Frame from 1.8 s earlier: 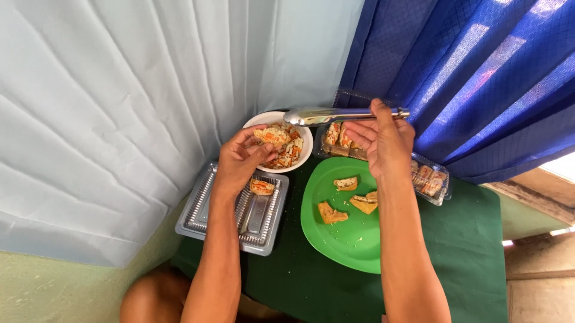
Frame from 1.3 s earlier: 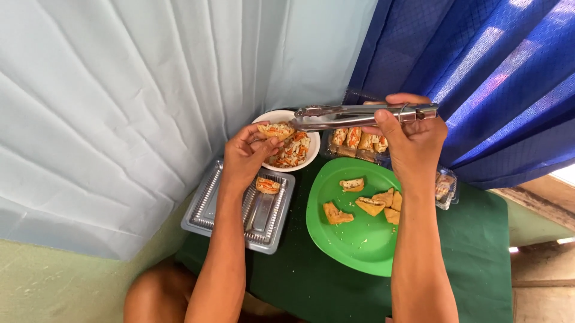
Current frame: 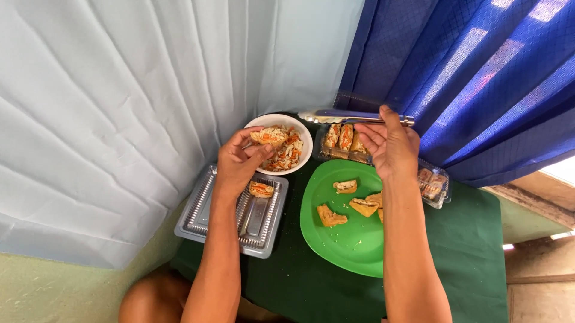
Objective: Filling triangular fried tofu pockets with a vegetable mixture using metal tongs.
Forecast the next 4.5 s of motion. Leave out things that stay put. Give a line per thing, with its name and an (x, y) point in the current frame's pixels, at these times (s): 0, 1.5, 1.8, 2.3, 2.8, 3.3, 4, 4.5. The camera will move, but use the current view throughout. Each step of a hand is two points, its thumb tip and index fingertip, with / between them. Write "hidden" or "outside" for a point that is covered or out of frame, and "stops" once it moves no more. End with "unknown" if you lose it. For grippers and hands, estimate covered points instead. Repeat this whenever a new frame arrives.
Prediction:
metal tongs: (356, 118) (323, 126) (321, 129) (353, 116) (352, 121) (346, 123) (340, 116) (337, 120)
right hand: (384, 107)/(383, 120) (349, 112)/(348, 126) (345, 115)/(344, 127) (382, 99)/(381, 106) (364, 112)/(376, 105) (356, 118)/(369, 110) (362, 103)/(371, 99) (366, 106)/(364, 120)

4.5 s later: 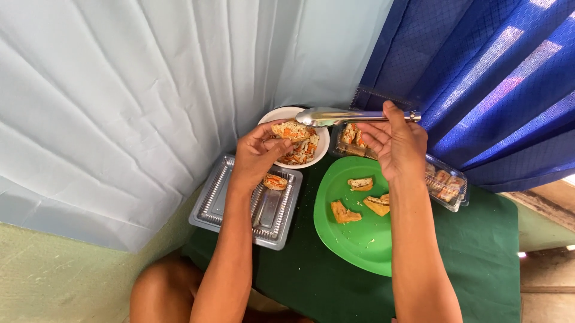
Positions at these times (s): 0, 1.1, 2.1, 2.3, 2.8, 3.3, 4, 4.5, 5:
metal tongs: (358, 117) (364, 116) (326, 134) (342, 122) (340, 127) (318, 133) (333, 132) (317, 149) (318, 156)
vegetable-stuffed tofu pocket: (291, 132) (291, 132) (268, 119) (261, 116) (260, 116) (261, 117) (266, 120) (283, 127) (286, 146)
left hand: (288, 145)/(283, 123) (288, 145)/(282, 124) (269, 129)/(261, 117) (264, 126)/(254, 114) (264, 127)/(252, 115) (265, 127)/(255, 115) (269, 130)/(260, 117) (283, 140)/(275, 123) (287, 159)/(280, 141)
right hand: (390, 103)/(386, 117) (395, 101)/(391, 117) (327, 126)/(340, 125) (348, 115)/(360, 110) (347, 114)/(358, 121) (320, 128)/(330, 127) (339, 136)/(347, 124) (342, 166)/(346, 152) (364, 143)/(360, 145)

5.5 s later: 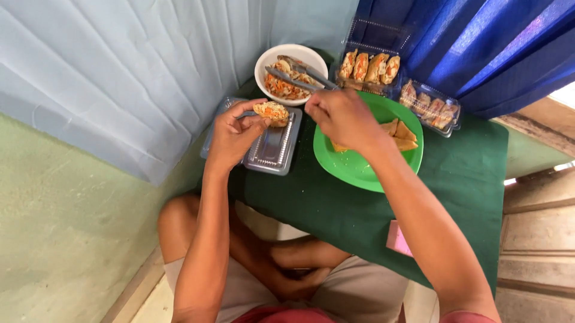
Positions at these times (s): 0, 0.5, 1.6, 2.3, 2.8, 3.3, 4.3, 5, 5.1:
vegetable-stuffed tofu pocket: (271, 111) (273, 138) (273, 142) (269, 141) (273, 129) (272, 127) hidden (270, 125) (270, 125)
left hand: (270, 124)/(266, 102) (270, 150)/(268, 134) (270, 153)/(264, 136) (262, 153)/(258, 135) (269, 139)/(264, 122) (268, 137)/(260, 115) (287, 122)/(287, 122) (372, 140)/(377, 131) (372, 139)/(375, 128)
right hand: (312, 112)/(311, 115) (294, 167)/(291, 158) (287, 171)/(284, 164) (289, 170)/(286, 162) (291, 163)/(287, 151) (292, 164)/(289, 149) (336, 128)/(334, 133) (421, 76)/(414, 72) (418, 84)/(410, 79)

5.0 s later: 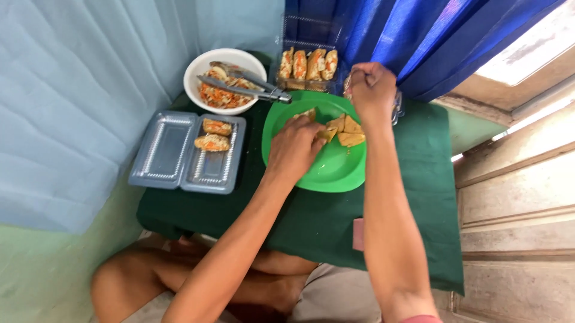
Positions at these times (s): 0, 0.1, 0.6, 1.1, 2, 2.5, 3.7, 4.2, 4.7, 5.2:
triangular fried tofu pocket: (327, 135) (326, 134) (312, 127) (306, 131) (311, 127) hidden hidden hidden (306, 128) (306, 128)
triangular fried tofu pocket: (336, 124) (336, 124) (336, 124) (323, 132) stops
triangular fried tofu pocket: (352, 126) (352, 126) (352, 126) (352, 126) (317, 153) (288, 102) (284, 105) (288, 108) (283, 126) (289, 130)
left hand: (322, 143)/(326, 133) (323, 142)/(324, 130) (308, 136)/(307, 133) (313, 135)/(309, 124) (309, 125)/(311, 120) (291, 111)/(291, 100) (282, 114)/(285, 96) (286, 124)/(288, 99) (277, 140)/(275, 119) (287, 145)/(283, 128)
right hand: (358, 73)/(351, 69) (357, 81)/(349, 77) (350, 121)/(345, 108) (337, 134)/(331, 127) (320, 157)/(323, 156) (296, 122)/(298, 117) (295, 112)/(293, 102) (297, 112)/(294, 104) (330, 120)/(328, 112) (322, 127)/(315, 124)

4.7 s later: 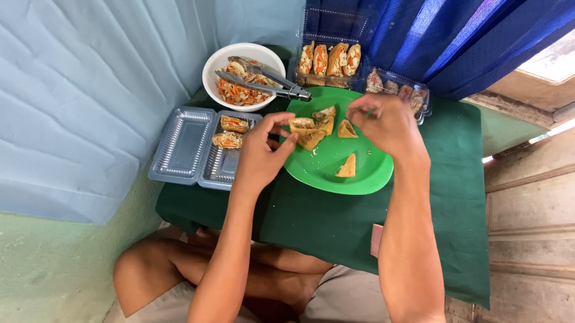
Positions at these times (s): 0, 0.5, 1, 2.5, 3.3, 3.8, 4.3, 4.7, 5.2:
triangular fried tofu pocket: (347, 130) (347, 130) (347, 130) (338, 140) (329, 116) (307, 116) stops
triangular fried tofu pocket: (303, 126) (310, 130) (333, 113) (307, 120) (309, 129) (310, 139) stops
left hand: (296, 139)/(294, 117) (306, 144)/(302, 126) (312, 152)/(311, 128) (304, 127)/(300, 111) (318, 130)/(306, 112) (303, 128)/(304, 108) (300, 124)/(299, 104) (299, 124)/(299, 105) (306, 125)/(302, 107)
right hand: (353, 119)/(350, 110) (344, 126)/(336, 122) (354, 109)/(342, 107) (348, 141)/(348, 136) (338, 121)/(336, 108) (316, 120)/(315, 108) (314, 112)/(310, 102) (308, 122)/(305, 106) (312, 114)/(310, 105)

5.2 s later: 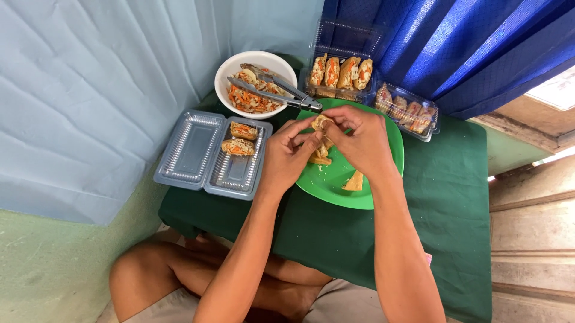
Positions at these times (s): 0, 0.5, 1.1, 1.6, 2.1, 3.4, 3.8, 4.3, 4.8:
metal tongs: (275, 90) (275, 90) (275, 90) (275, 90) (275, 90) (307, 56) (301, 64) (287, 73) (302, 61)
triangular fried tofu pocket: (321, 124) (324, 133) (314, 141) (283, 137) (227, 116) (222, 67) stops
left hand: (320, 136)/(317, 118) (323, 143)/(319, 119) (318, 153)/(313, 129) (293, 150)/(278, 123) (239, 132)/(222, 107) (227, 71)/(217, 66) stops
right hand: (326, 125)/(325, 116) (331, 134)/(332, 124) (332, 135)/(324, 126) (341, 101)/(329, 98) (344, 41)/(335, 36) (304, 45)/(311, 43) (298, 52)/(297, 53) (278, 69)/(281, 59) (296, 53)/(301, 48)

